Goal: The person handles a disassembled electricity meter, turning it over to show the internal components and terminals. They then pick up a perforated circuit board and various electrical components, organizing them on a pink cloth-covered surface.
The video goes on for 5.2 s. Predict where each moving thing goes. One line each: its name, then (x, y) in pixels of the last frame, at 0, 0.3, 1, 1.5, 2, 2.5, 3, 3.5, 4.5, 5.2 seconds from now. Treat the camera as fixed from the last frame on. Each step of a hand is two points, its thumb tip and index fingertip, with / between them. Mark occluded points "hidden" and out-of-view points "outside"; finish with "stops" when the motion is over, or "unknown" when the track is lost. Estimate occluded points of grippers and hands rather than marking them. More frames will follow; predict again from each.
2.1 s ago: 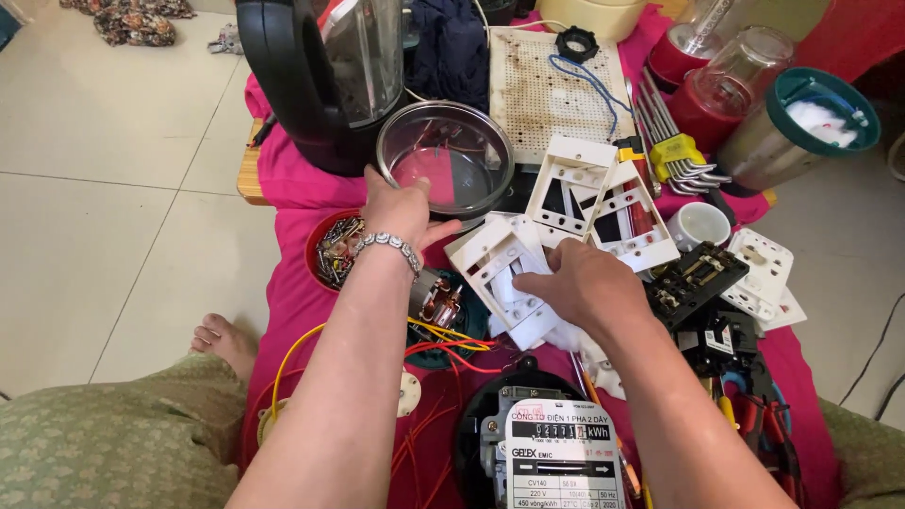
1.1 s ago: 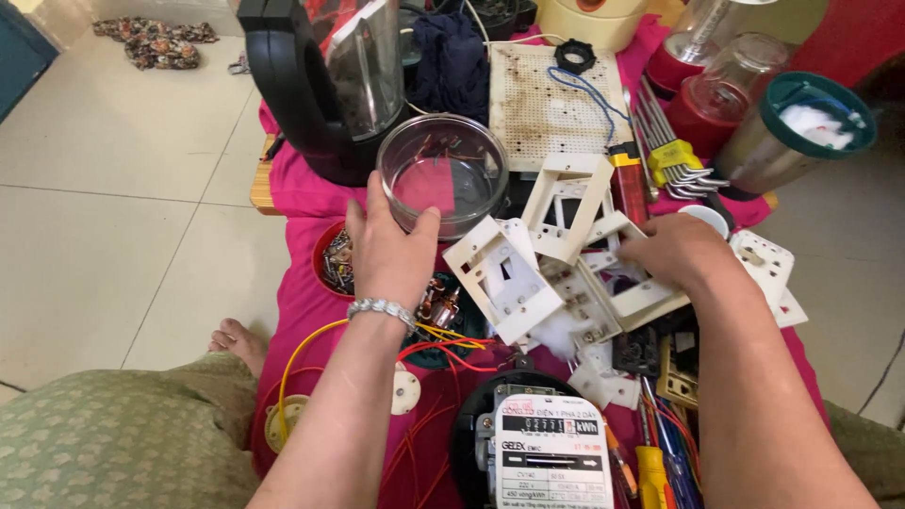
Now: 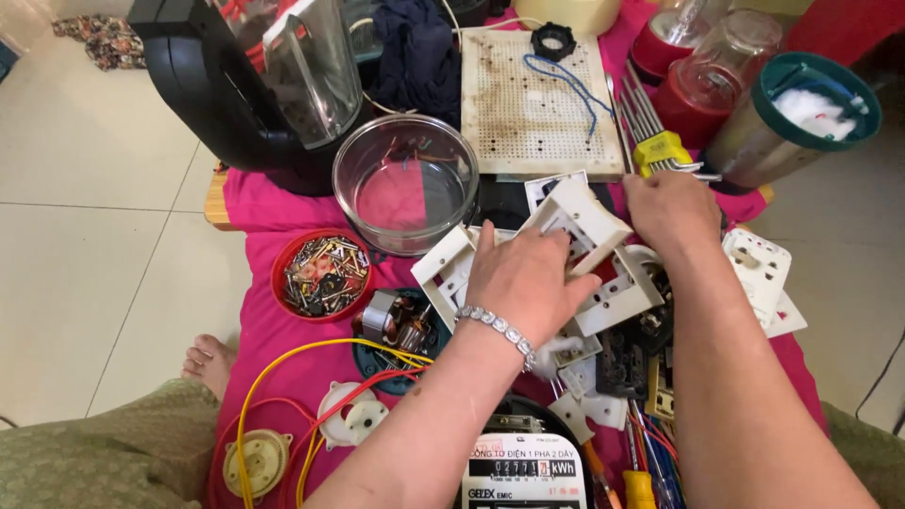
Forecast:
stained perforated board: (540, 102) (544, 99) (551, 91) (612, 67) (764, 124) (781, 426) (825, 423) outside outside outside
black plastic ring: (553, 41) (553, 41) (564, 30) outside outside (694, 300) (576, 283) (534, 200) (575, 196) (575, 196)
blue wire: (573, 82) (573, 82) (587, 67) (665, 37) (839, 62) (781, 286) (661, 233) (594, 157) hidden hidden
cream electrical wall box: (577, 223) (579, 223) (576, 222) (580, 221) (600, 265) (595, 264) (591, 263) (587, 262) (593, 237) (615, 226)
cream electrical wall box: (619, 290) (619, 290) (619, 290) (619, 290) (619, 290) (619, 290) (619, 290) (619, 290) (625, 285) (628, 263)
left hand: (587, 280)/(555, 268) (583, 282)/(562, 266) (576, 282)/(564, 268) (582, 291)/(569, 269) (544, 317)/(577, 294) (643, 319)/(581, 208) (593, 288)/(540, 237) (556, 195)/(505, 190) (671, 348)/(603, 266) (631, 301)/(601, 232)
right hand: (630, 180)/(640, 200) (618, 153)/(647, 169) (636, 114)/(619, 144) (717, 124)/(695, 125) outside/(899, 196) outside outside outside outside outside

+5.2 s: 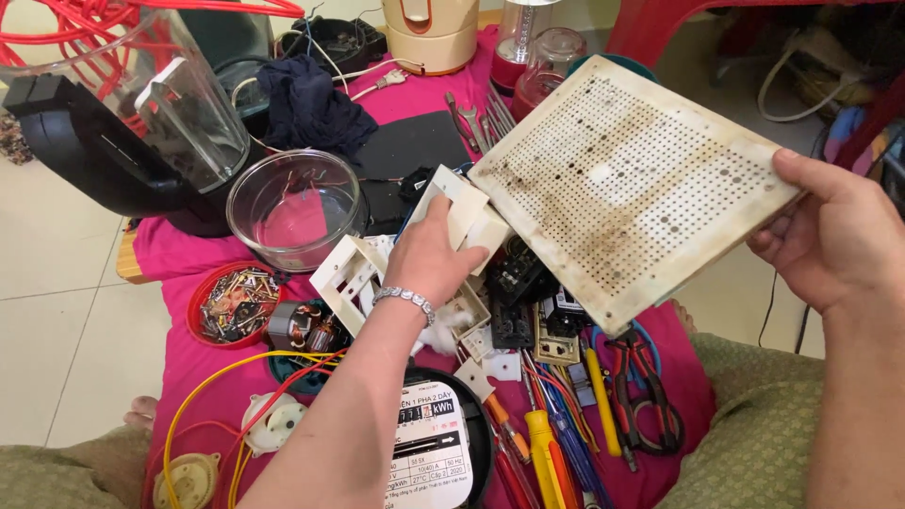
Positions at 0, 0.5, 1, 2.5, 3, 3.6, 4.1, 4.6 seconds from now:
stained perforated board: (622, 184) (594, 185) (578, 183) (304, 232) (221, 295) (249, 289) (259, 275) (159, 359)
cream electrical wall box: (452, 202) (416, 169) (403, 112) (337, 173) stops
cream electrical wall box: (485, 233) (453, 183) (446, 126) (387, 175) stops
cream electrical wall box: (349, 280) (349, 280) (349, 280) (349, 280) hidden hidden hidden (375, 320)
red utility knife: hidden hidden hidden hidden (459, 222) (452, 202) (449, 199) (440, 212)
left hand: (476, 257)/(447, 210) (450, 192)/(417, 179) (443, 135)/(403, 113) (220, 285)/(272, 263) (149, 340)/(195, 325) (176, 329)/(225, 312) (170, 309)/(211, 289) outside/(59, 368)
right hand: (792, 160)/(762, 160) (714, 175)/(691, 158) (672, 197)/(669, 183) (475, 218)/(442, 228) (445, 263)/(495, 233) (447, 225)/(478, 232) (454, 201)/(484, 190) (390, 271)/(417, 262)

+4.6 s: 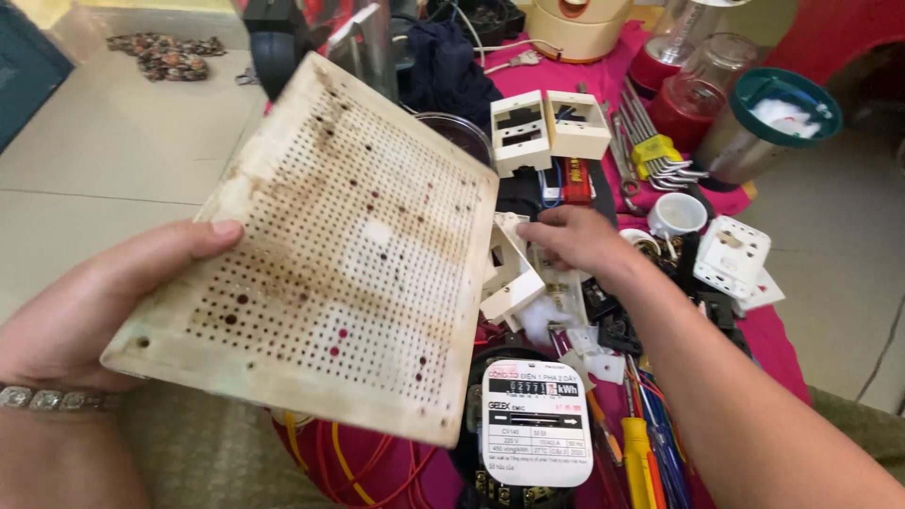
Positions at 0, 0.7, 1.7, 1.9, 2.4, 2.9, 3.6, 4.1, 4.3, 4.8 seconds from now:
stained perforated board: (346, 254) (348, 261) (380, 211) (379, 214) (378, 218) (377, 215) (385, 212) (384, 214) (381, 214) (376, 214)
cream electrical wall box: (509, 271) (508, 274) (585, 202) (619, 137) (631, 102) (607, 125) (627, 170) stops
white socket plates: hidden hidden (545, 222) (561, 170) (563, 131) (562, 167) (593, 120) stops
beige socket strip: (566, 297) (566, 297) (566, 297) (566, 297) (566, 297) (566, 297) (550, 280) (554, 270) (542, 202) (523, 155)
left hand: (217, 234)/(265, 242) (256, 236)/(281, 241) (267, 203)/(309, 214) (284, 208)/(318, 218) (284, 206)/(321, 215) (282, 206)/(325, 213) (295, 200)/(330, 207) (291, 201)/(331, 210) stops
right hand: (523, 231)/(540, 230) (502, 243)/(531, 219) (593, 205)/(586, 191) (625, 151)/(627, 144) (631, 121)/(634, 110) (611, 130)/(617, 123) (532, 278)/(551, 234) (551, 232)/(562, 234) (579, 186)/(576, 190) (552, 166)/(553, 186)

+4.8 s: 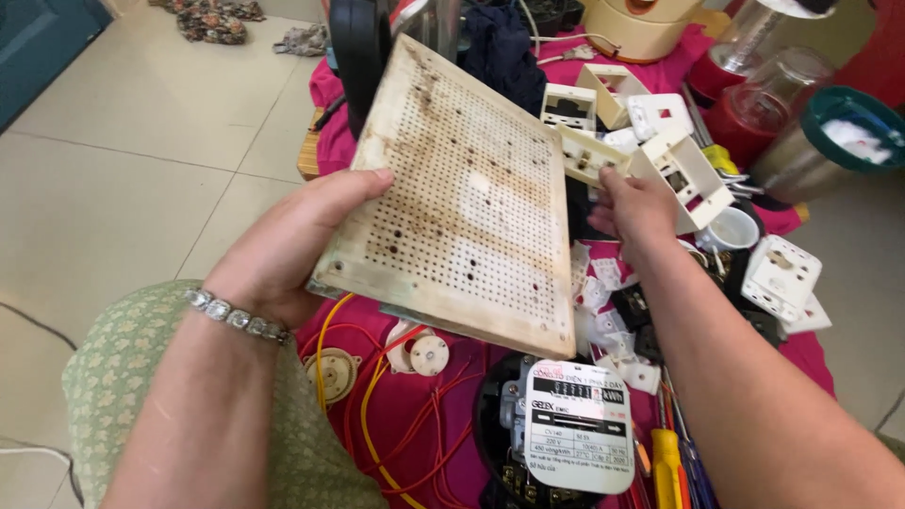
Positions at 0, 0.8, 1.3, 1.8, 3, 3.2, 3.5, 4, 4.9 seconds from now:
stained perforated board: (455, 201) (474, 194) (452, 222) (449, 217) (466, 219) (462, 218) (464, 225) (457, 219) (466, 211)
beige socket strip: (590, 157) (577, 186) (570, 202) stops
white faceplate frame: hidden hidden (600, 198) (582, 204) (577, 110) stops
white cotton wad: (594, 328) (594, 328) (594, 328) (594, 328) (683, 412) (681, 412) (712, 382) (863, 183) (845, 137)
left hand: (376, 180)/(403, 190) (346, 166)/(388, 170) (368, 191)/(389, 203) (365, 187)/(392, 204) (379, 187)/(404, 202) (376, 192)/(404, 204) (377, 196)/(402, 206) (376, 193)/(405, 206) (378, 184)/(410, 201)
right hand: (606, 171)/(603, 191) (573, 260)/(578, 272) (614, 215)/(622, 231) (580, 220)/(585, 236) (690, 404)/(668, 370) (690, 409)/(675, 387) (718, 355)/(701, 352) (877, 206)/(888, 189) (810, 126)/(854, 127)

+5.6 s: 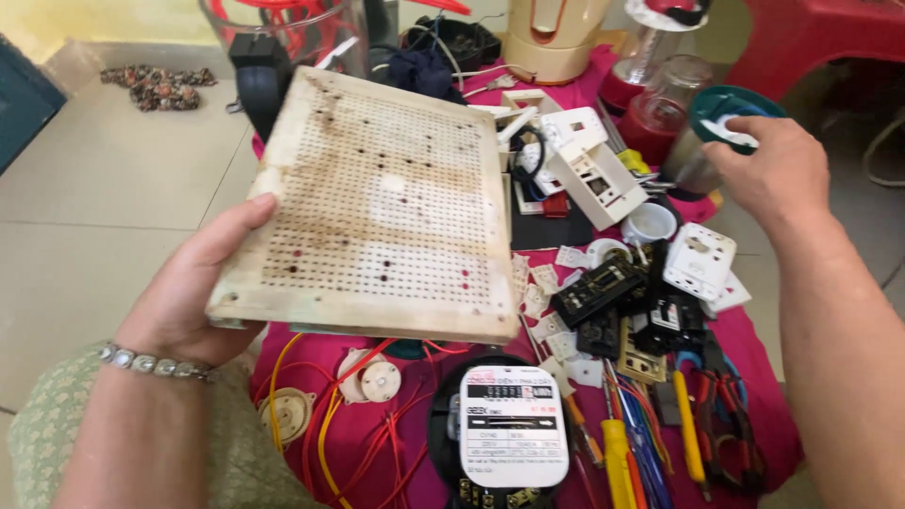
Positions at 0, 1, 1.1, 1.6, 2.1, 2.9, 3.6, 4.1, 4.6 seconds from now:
stained perforated board: (379, 205) (347, 243) (338, 249) (320, 267) (315, 286) (304, 284) (297, 274) (307, 274) (317, 280)
motor on green base: hidden hidden hidden hidden hidden hidden (498, 280) (525, 253) (541, 244)
short yellow wire: hidden hidden hidden hidden hidden hidden (499, 285) (504, 249) (509, 236)
left hand: (261, 207)/(301, 208) (217, 251)/(264, 224) (212, 260)/(256, 230) (195, 271)/(241, 258) (193, 281)/(244, 268) (166, 276)/(224, 267) (151, 273)/(201, 264) (163, 266)/(211, 263) (190, 266)/(236, 258)
right hand: (717, 154)/(735, 129) (569, 366)/(553, 361) (583, 378)/(564, 371) (554, 346)/(555, 331) (528, 298)/(545, 266) (473, 310)/(465, 312) (541, 291)/(536, 284) (560, 280)/(557, 271) (574, 268)/(574, 270)

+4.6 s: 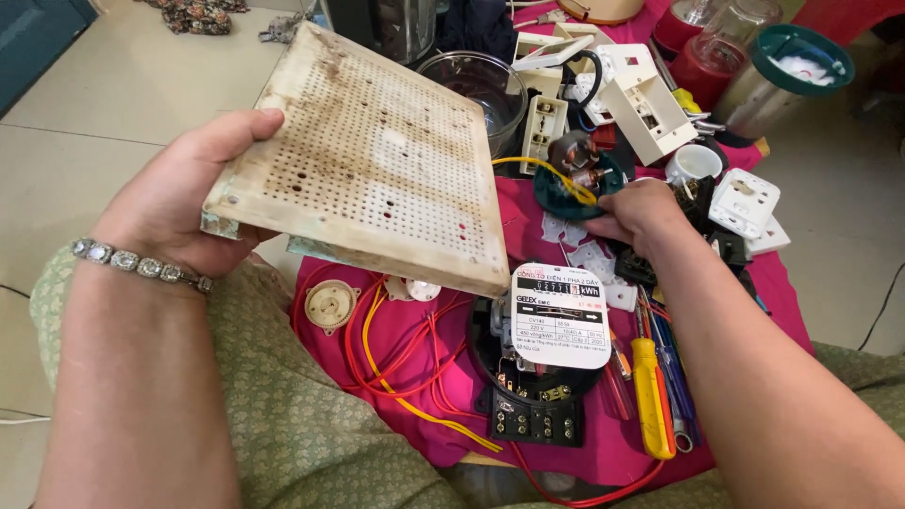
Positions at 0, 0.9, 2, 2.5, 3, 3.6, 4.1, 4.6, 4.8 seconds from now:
stained perforated board: (375, 158) (378, 159) (373, 164) (383, 150) (389, 126) (389, 159) (388, 179) (391, 172) (393, 174)
motor on green base: (578, 173) (568, 190) stops
short yellow wire: (544, 167) (534, 192) (628, 89) (627, 66) (621, 74) stops
bunch of screwdrivers: (652, 392) (652, 392) (652, 392) (652, 392) (652, 392) (649, 423) (641, 411) (637, 370) (635, 368)
left hand: (266, 118)/(300, 129) (273, 123)/(308, 135) (261, 132)/(304, 143) (274, 127)/(316, 141) (247, 106)/(289, 116) (265, 129)/(308, 129) (269, 144)/(304, 147) stops
right hand: (607, 202)/(606, 205) (575, 200)/(586, 194) (749, 123)/(753, 113) (672, 129)/(680, 118) (577, 227)/(575, 218) (621, 343)/(614, 364) (605, 381)/(627, 351) (600, 351)/(652, 355) (601, 354)/(645, 350)

